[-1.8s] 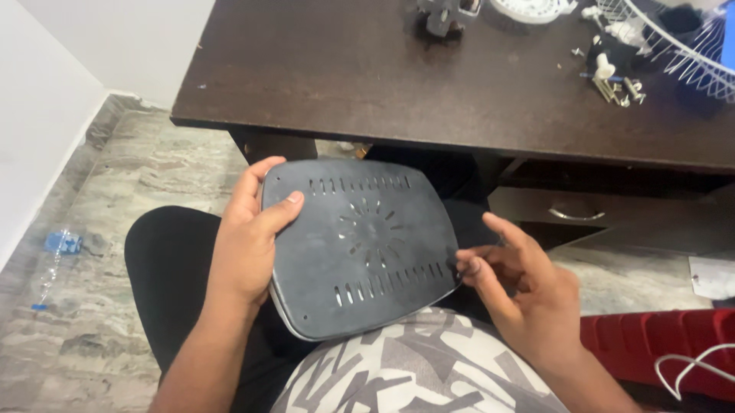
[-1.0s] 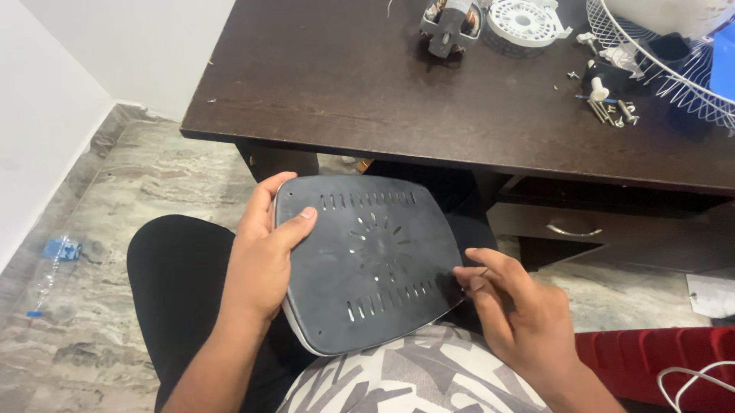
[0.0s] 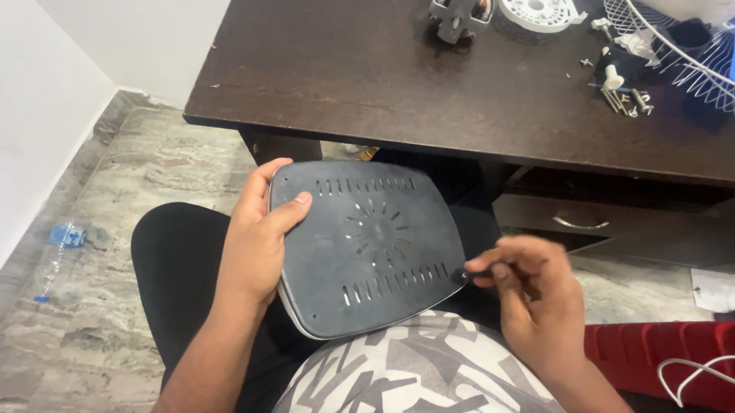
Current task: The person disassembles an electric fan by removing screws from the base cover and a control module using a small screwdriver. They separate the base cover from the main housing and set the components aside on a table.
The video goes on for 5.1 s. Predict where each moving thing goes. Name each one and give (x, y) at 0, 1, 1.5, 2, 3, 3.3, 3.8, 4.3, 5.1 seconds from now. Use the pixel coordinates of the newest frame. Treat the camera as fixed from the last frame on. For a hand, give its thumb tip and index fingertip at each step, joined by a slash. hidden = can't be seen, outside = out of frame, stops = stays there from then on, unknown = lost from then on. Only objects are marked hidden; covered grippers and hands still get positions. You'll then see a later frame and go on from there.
small blue screwdriver: (478, 274) (479, 259) (486, 261) (485, 257) (480, 259) (479, 263) (486, 255) (476, 265) (483, 265)
right hand: (496, 264)/(500, 242) (490, 251)/(495, 226) (502, 258)/(503, 237) (506, 254)/(505, 228) (488, 249)/(504, 223) (490, 260)/(492, 227) (495, 245)/(500, 225) (513, 265)/(490, 256) (496, 252)/(505, 253)

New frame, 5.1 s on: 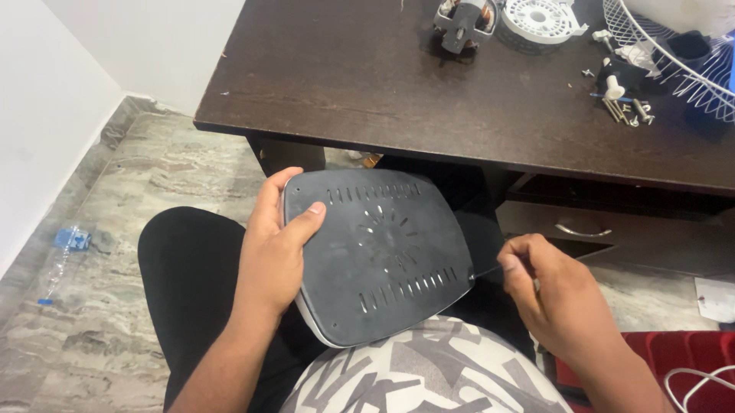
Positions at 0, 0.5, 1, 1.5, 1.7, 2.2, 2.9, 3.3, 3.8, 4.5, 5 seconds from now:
right hand: (501, 259)/(510, 260) (499, 269)/(496, 241) (500, 258)/(501, 237) (502, 261)/(513, 239) (497, 259)/(515, 236) (502, 261)/(510, 231) (538, 259)/(539, 237) (471, 278)/(482, 282) (473, 277)/(484, 279) (475, 278)/(473, 266) (473, 279)/(475, 268)

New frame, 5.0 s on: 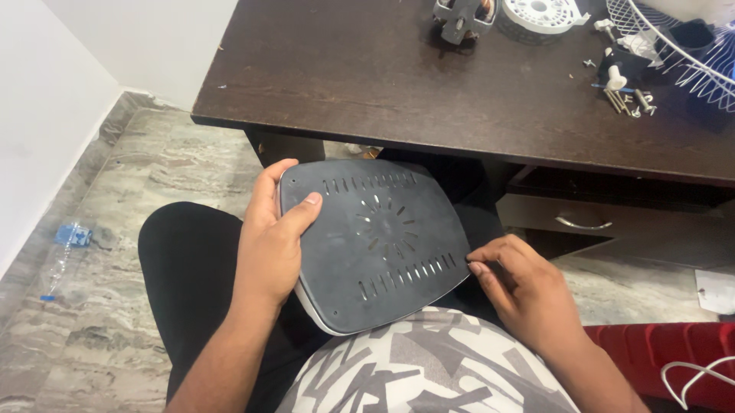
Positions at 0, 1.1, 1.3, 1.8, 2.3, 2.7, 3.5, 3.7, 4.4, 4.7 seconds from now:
black vented base cover: (377, 243) (376, 245) (377, 247) (378, 248) (375, 247) (375, 241) (372, 250) (372, 249) (363, 222) (363, 223)
left hand: (314, 199)/(302, 165) (313, 200)/(304, 165) (315, 199)/(305, 165) (314, 196)/(302, 163) (310, 200)/(299, 166) (305, 195)/(298, 166) (308, 201)/(300, 169) (308, 200)/(297, 167) (300, 208)/(285, 184) (300, 205)/(286, 178)
right hand: (472, 271)/(474, 259) (479, 274)/(477, 256) (472, 272)/(474, 263) (481, 274)/(480, 245) (480, 272)/(481, 264) (482, 265)/(485, 259) (492, 268)/(487, 261) (538, 235)/(541, 227) (678, 86)/(682, 86) (659, 94)/(664, 91)

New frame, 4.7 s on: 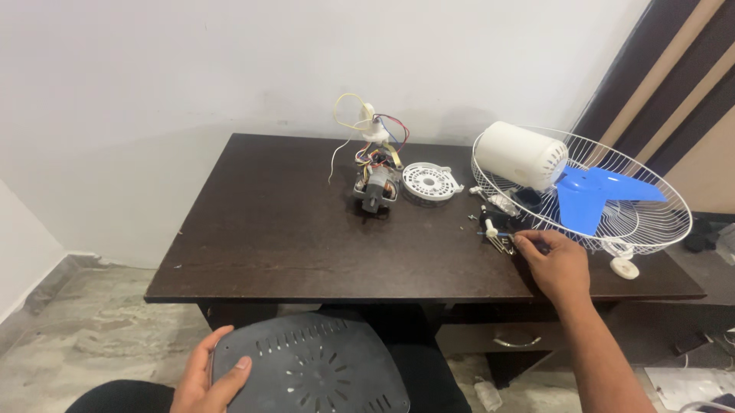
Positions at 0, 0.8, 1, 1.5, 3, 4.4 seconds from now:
black vented base cover: (308, 369) outside outside outside (298, 254) (286, 244)
white fan base housing: hidden outside outside outside (312, 383) (310, 411)
left hand: (245, 361)/(233, 332) (237, 362)/(250, 323) (228, 353)/(253, 328) (203, 349)/(257, 323) (235, 350)/(257, 323) outside
right hand: (517, 239)/(522, 235) (400, 388)/(397, 387) (395, 388)/(393, 386) (398, 391)/(400, 376) (374, 285)/(362, 259) outside

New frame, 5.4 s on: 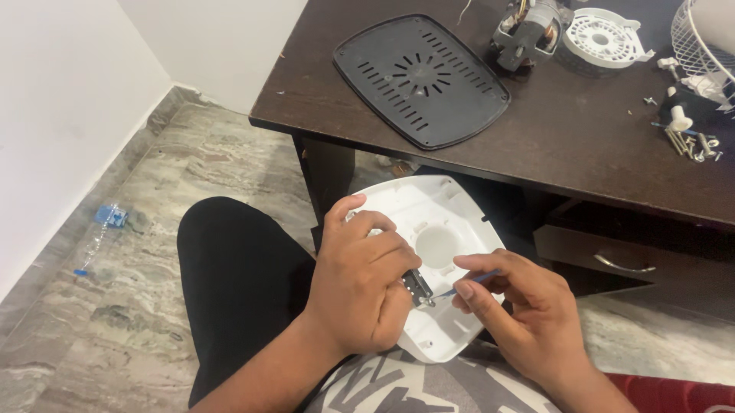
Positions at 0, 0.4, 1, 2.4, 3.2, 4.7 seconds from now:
small blue screwdriver: (469, 283) (444, 304) (455, 302) (461, 302) (450, 304) (433, 312)
left hand: (396, 290)/(412, 271) (395, 292)/(417, 196) (404, 307)/(439, 257) (407, 296)/(437, 256) (398, 282)/(344, 195) (387, 286)/(353, 189)
right hand: (462, 291)/(456, 263) (481, 303)/(463, 299) (479, 287)/(484, 296) (517, 323)/(483, 289) (461, 312)/(466, 307) (454, 340)/(453, 318)

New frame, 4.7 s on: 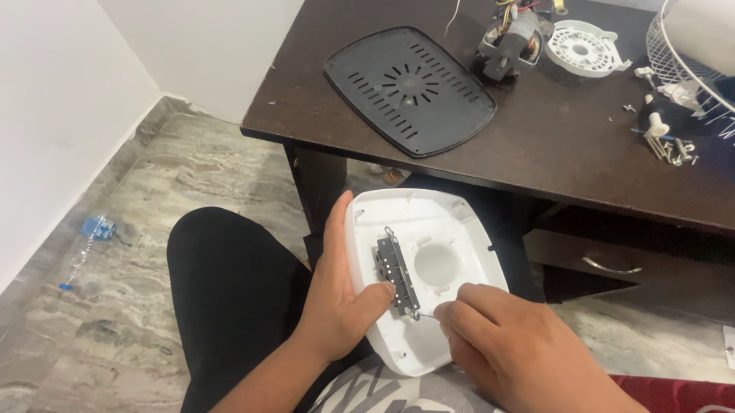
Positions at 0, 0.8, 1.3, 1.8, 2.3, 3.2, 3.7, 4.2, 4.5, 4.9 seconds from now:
small blue screwdriver: (428, 315) (431, 314) (436, 313) (427, 316) (446, 312) (434, 316) (433, 311) (427, 286) (431, 289) (424, 285)
right hand: (450, 342)/(448, 321) (447, 315)/(461, 324) (450, 332)/(445, 317) (453, 345)/(439, 321) (451, 325)/(458, 313) (460, 341)/(461, 324) (468, 340)/(449, 312) (423, 333)/(431, 317) (424, 329)/(429, 316) (430, 334)/(433, 317)

